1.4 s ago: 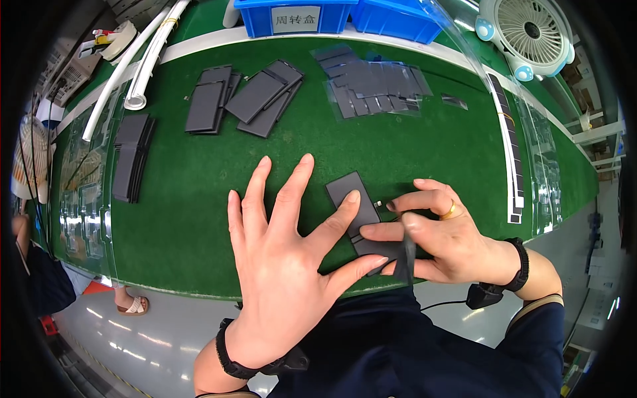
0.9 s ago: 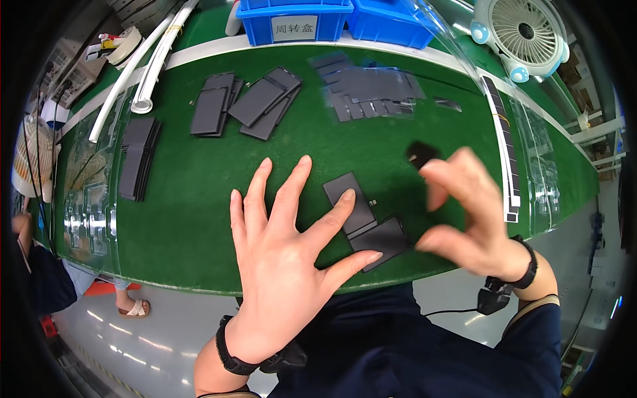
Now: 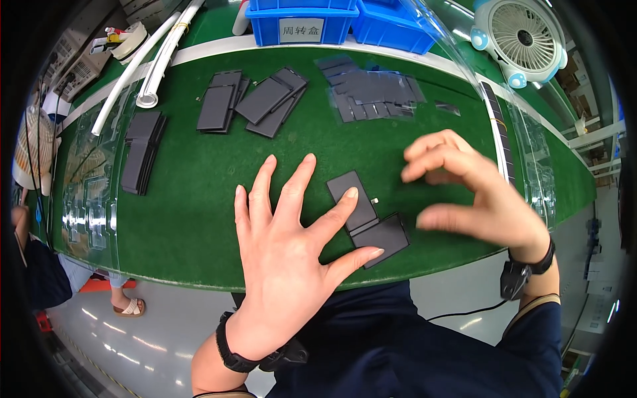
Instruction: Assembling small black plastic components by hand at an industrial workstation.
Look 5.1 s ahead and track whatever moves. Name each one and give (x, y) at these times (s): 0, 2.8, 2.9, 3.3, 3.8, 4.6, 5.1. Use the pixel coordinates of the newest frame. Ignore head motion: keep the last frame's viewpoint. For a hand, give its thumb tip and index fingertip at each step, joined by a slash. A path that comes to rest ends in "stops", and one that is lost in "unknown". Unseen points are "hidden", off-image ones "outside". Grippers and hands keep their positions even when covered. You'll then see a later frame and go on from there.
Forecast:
right hand: (418, 233)/(404, 182) (376, 225)/(384, 224) (376, 226)/(384, 224) (372, 229)/(383, 219) (403, 248)/(388, 210) (394, 260)/(401, 233) (392, 217)/(399, 212)

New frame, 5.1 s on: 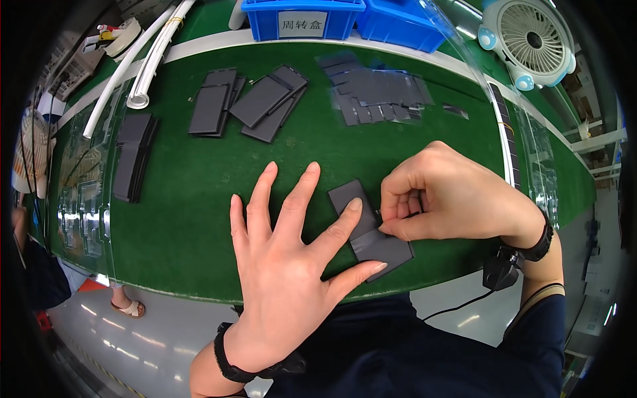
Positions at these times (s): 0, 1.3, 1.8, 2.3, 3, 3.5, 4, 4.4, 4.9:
L-shaped black battery pack: (366, 234) (364, 232) (364, 231) (367, 234) (362, 235) (362, 233) (362, 232) (380, 218) (365, 239)
black adhesive tape strip: (370, 240) (373, 243) (370, 235) (378, 234) (376, 228) (381, 227) (372, 231) (400, 220) (374, 241)
right hand: (396, 227)/(403, 221) (385, 277)/(398, 244) (380, 225)/(400, 217) (374, 239)/(397, 213) (372, 236)/(391, 207) (357, 244)/(393, 209) (394, 237)/(386, 209) (419, 229)/(412, 210) (400, 269)/(398, 230)

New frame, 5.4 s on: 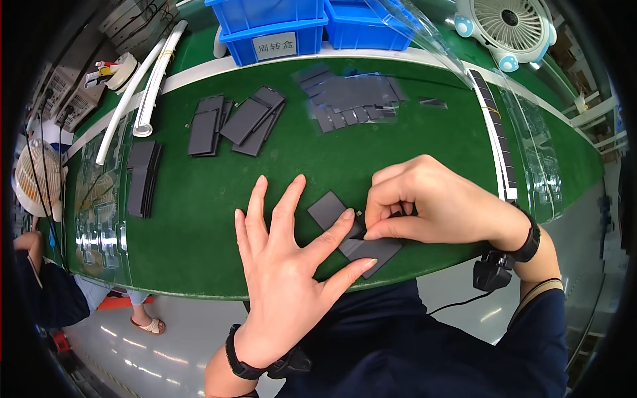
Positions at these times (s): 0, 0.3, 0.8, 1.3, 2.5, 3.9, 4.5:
black adhesive tape strip: (357, 241) (358, 240) (370, 228) (376, 225) (362, 241) (357, 239) (359, 248)
left hand: (355, 265)/(340, 221) (355, 267)/(343, 223) (357, 265)/(344, 223) (329, 250)/(271, 169) (364, 263)/(269, 166) (344, 278)/(343, 249) (350, 301)/(350, 263)
right hand: (379, 239)/(385, 226) (373, 226)/(381, 217) (369, 234)/(380, 210) (391, 234)/(383, 216) (374, 243)/(375, 241) (371, 239)/(376, 231) (376, 256)/(378, 249)

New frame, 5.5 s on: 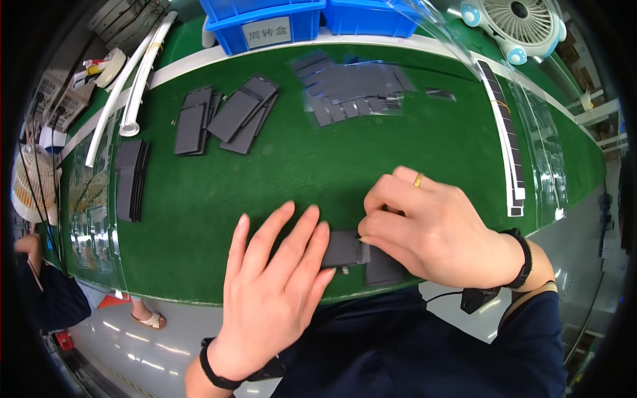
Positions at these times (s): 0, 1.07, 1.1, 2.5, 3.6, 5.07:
left hand: (320, 272)/(322, 235) (352, 241)/(349, 242) (353, 241)/(349, 242) (345, 299)/(358, 263) (355, 243)/(353, 239) (353, 239)/(349, 238)
right hand: (379, 234)/(378, 229) (376, 302)/(373, 262) (376, 302)/(374, 261) (369, 261)/(372, 231) (389, 284)/(381, 259) (377, 306)/(384, 262)

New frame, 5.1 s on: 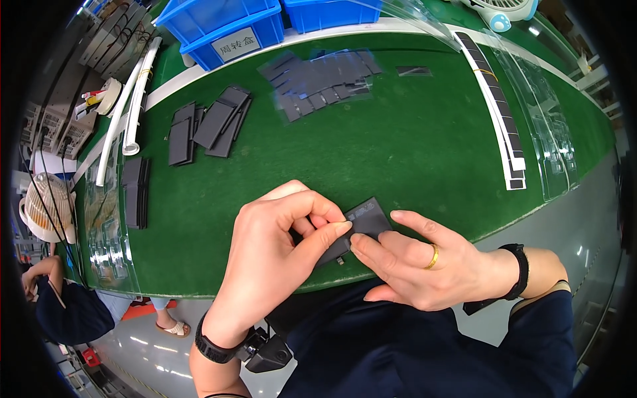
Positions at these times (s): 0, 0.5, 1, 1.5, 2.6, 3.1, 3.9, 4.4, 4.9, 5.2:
L-shaped black battery pack: (346, 237) (344, 237) (342, 234) (346, 233) (357, 222) (345, 228) (316, 139) (308, 128) (302, 117) (296, 122)
black adhesive tape strip: (345, 236) (345, 232) (344, 229) (349, 225) (361, 221) (346, 226) (312, 143) (301, 132) (297, 122) (291, 129)
right hand: (369, 293)/(373, 247) (374, 290)/(365, 245) (369, 275)/(348, 241) (370, 257)/(355, 234) (380, 222)/(353, 204) (380, 252)/(362, 197) (321, 111)/(310, 96) (317, 135)/(317, 95) (325, 100)/(311, 97) (328, 93)/(299, 88)

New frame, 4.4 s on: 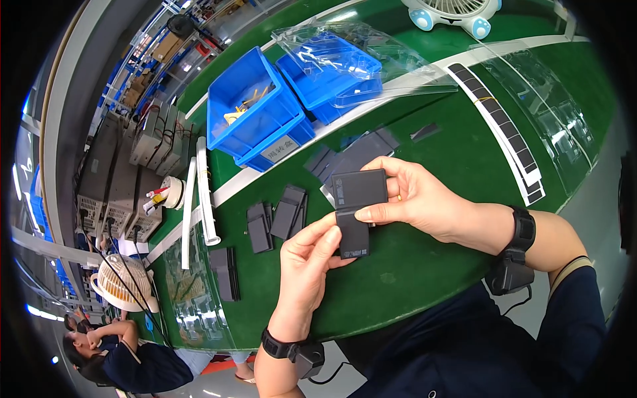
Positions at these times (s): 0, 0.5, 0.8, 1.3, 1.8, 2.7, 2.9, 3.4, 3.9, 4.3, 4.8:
L-shaped black battery pack: (354, 211) (348, 203) (345, 212) (328, 205) (327, 206) (341, 219) (344, 219) (333, 207) (330, 208) (350, 213) (355, 217)
black adhesive tape strip: (350, 215) (345, 208) (343, 218) (331, 206) (330, 208) (348, 221) (350, 222) (336, 209) (333, 210) (353, 217) (355, 222)
left hand: (335, 231)/(341, 213) (329, 224)/(338, 206) (338, 232)/(375, 235) (345, 233)/(339, 240) (344, 228)/(340, 236) (343, 234)/(343, 225) (343, 233)/(345, 226) (345, 232)/(341, 226) (343, 230)/(339, 226) (358, 238)/(353, 236) (355, 237)/(348, 243)
right hand: (362, 217)/(354, 183) (361, 190)/(351, 185) (361, 192)/(340, 190) (360, 225)/(342, 194) (358, 220)/(339, 194) (354, 214)/(357, 229) (354, 211)/(360, 227) (362, 208)/(343, 189) (361, 241)/(341, 200) (357, 213)/(365, 225) (362, 226)/(358, 223)

